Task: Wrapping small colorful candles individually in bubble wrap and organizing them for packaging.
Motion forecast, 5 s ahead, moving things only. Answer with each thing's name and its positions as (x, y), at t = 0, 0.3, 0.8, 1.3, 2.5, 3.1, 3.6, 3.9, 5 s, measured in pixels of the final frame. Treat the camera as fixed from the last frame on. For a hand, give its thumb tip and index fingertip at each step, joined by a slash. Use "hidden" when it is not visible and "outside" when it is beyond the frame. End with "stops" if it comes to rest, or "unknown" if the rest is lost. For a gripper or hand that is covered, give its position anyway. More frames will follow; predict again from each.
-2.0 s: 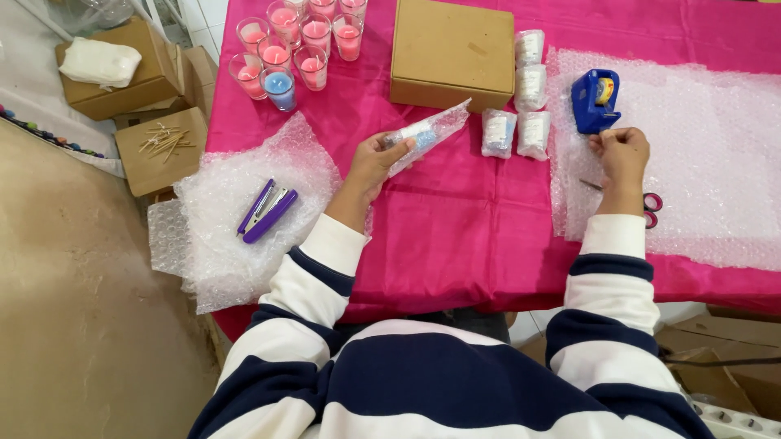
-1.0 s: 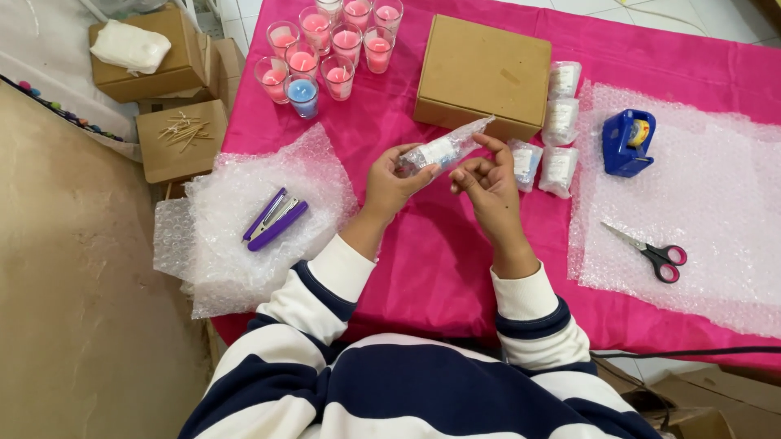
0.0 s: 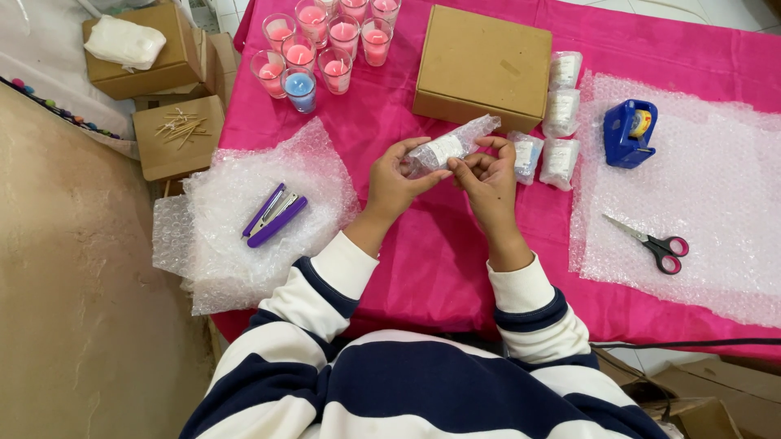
blue candle in bubble wrap: (444, 149) (446, 148) (447, 148) (445, 150) (450, 152) (427, 146) (444, 152) (442, 149) (437, 164)
left hand: (446, 175)/(427, 138) (445, 173)/(425, 138) (441, 163)/(426, 141) (431, 149)/(429, 148) (427, 152)/(428, 152) (410, 142)/(409, 141) (437, 163)/(426, 144) (436, 160)/(422, 141) (436, 165)/(433, 145)
right hand: (451, 160)/(481, 142) (452, 160)/(483, 145) (453, 156)/(489, 144) (454, 158)/(498, 136) (432, 170)/(469, 141) (442, 184)/(444, 139) (446, 166)/(471, 135) (442, 164)/(477, 138) (438, 169)/(452, 151)

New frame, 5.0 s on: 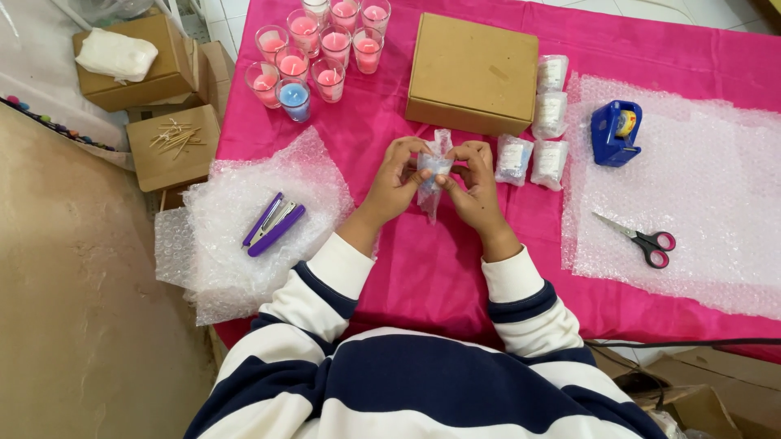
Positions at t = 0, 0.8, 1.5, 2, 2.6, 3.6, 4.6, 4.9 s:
left hand: (433, 171)/(430, 152) (432, 173)/(427, 166) (434, 179)/(429, 169) (434, 181)/(432, 173) (416, 153)/(404, 133) (434, 169)/(431, 172) (436, 176)/(417, 131) (433, 173)/(416, 137)
right hand: (435, 175)/(447, 157) (434, 178)/(451, 153) (433, 183)/(447, 169) (432, 187)/(442, 170) (431, 188)/(438, 168) (430, 190)/(442, 172) (438, 178)/(452, 134) (432, 181)/(453, 133)

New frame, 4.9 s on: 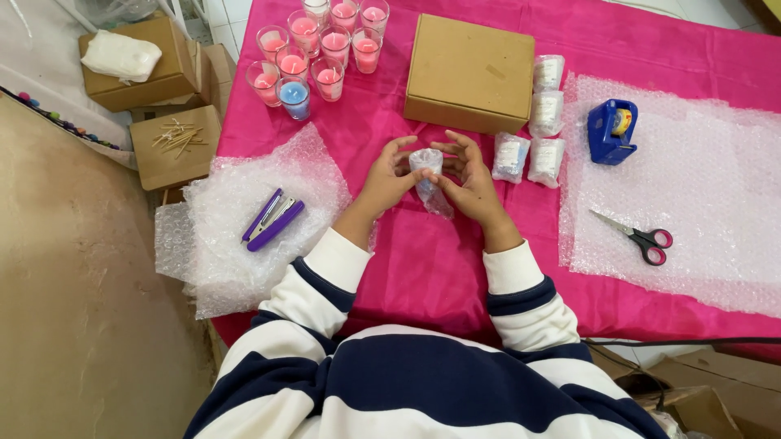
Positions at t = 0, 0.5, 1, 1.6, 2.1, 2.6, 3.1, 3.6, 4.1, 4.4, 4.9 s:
blue candle in bubble wrap: (428, 176) (429, 163) (439, 154) (440, 159) (439, 159) (437, 165) (434, 170) (436, 176) stops
left hand: (429, 171)/(413, 136) (428, 166)/(416, 140) (427, 163)/(414, 140) (439, 180)/(427, 146) (436, 177)/(424, 138) (442, 181)/(436, 144) (436, 180)/(433, 148) (436, 186)/(437, 158) (437, 188)/(439, 159) (435, 185)/(427, 147) (431, 177)/(419, 150)
right hand: (428, 179)/(448, 131) (431, 183)/(444, 138) (436, 173)/(460, 132) (452, 158)/(464, 138) (450, 157)/(460, 144) (448, 161)/(451, 146) (442, 163)/(444, 147) (447, 164)/(454, 141) (443, 168)/(450, 157) (440, 166)/(450, 161) (444, 161)/(459, 147)

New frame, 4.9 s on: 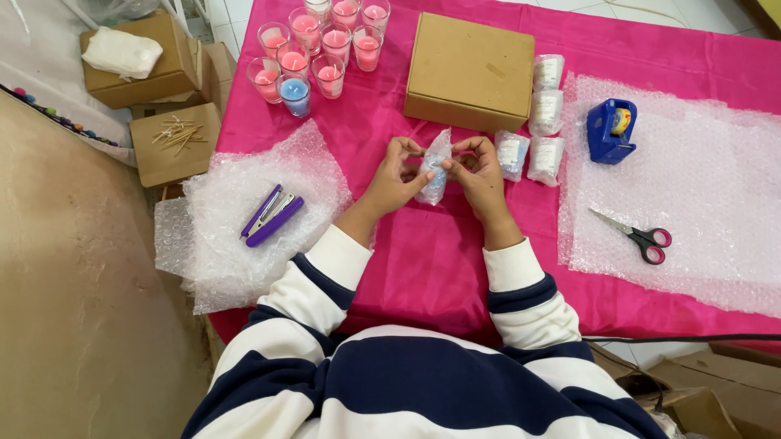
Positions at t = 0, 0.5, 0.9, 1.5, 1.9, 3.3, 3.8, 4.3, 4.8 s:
left hand: (431, 174)/(418, 148) (435, 169)/(435, 158) (432, 162)/(433, 158) (441, 166)/(437, 157) (439, 167)/(435, 158) stops
right hand: (444, 159)/(458, 145) (446, 160)/(451, 154) (446, 159)/(448, 151) (456, 153)/(452, 155) (434, 174)/(446, 162) (436, 193)/(439, 161) (435, 185)/(442, 157) stops

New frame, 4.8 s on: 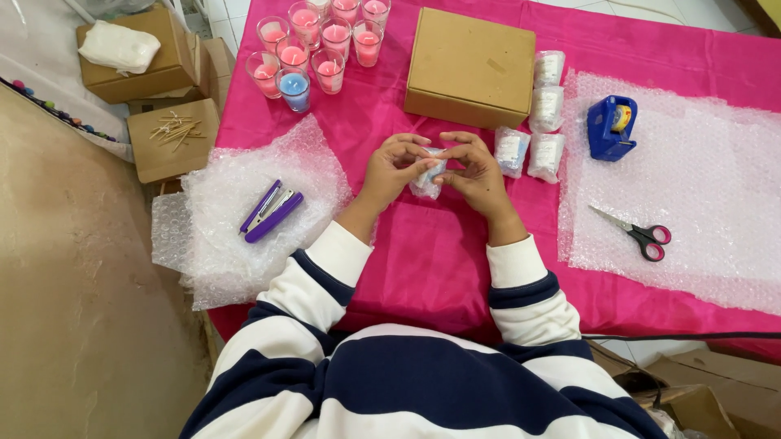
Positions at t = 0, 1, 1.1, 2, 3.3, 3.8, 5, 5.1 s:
blue candle in bubble wrap: (428, 173) (432, 163) (432, 163) (431, 156) (431, 149) stops
left hand: (435, 163)/(430, 154) (435, 159)/(426, 142) (434, 157)/(428, 145) (427, 154)/(423, 146) (428, 145)/(424, 138) stops
right hand: (434, 178)/(440, 155) (438, 165)/(439, 145) (436, 164)/(437, 145) (542, 114)/(537, 111) (634, 133)/(642, 137) (634, 138)/(640, 137) (627, 147)/(627, 152) (619, 156)/(620, 159)

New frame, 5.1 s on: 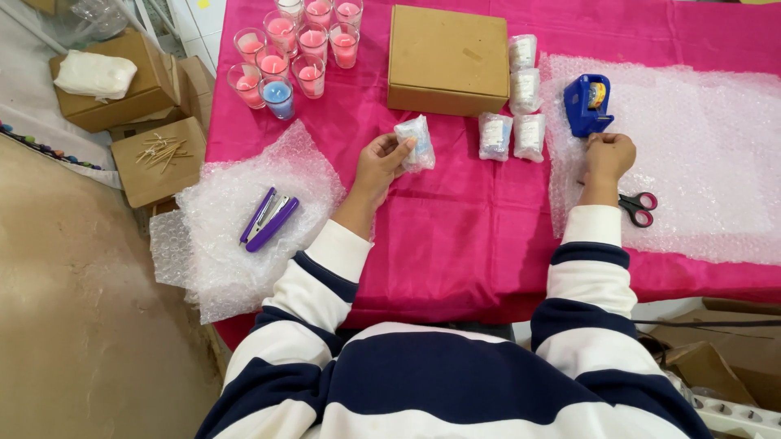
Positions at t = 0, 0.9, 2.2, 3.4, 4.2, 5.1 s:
blue candle in bubble wrap: (415, 144) (404, 136) (412, 138) (416, 147) (423, 161) (428, 138)
left hand: (413, 140)/(408, 134) (403, 137)/(392, 130) (415, 144)/(398, 130) (424, 153)/(411, 137) (430, 171)/(419, 151) (396, 139)/(399, 129)
right hand: (597, 134)/(598, 136) (438, 130)/(448, 111) (423, 138)/(436, 127) (423, 142)/(423, 137) (431, 150)/(431, 117) (451, 133)/(443, 109)

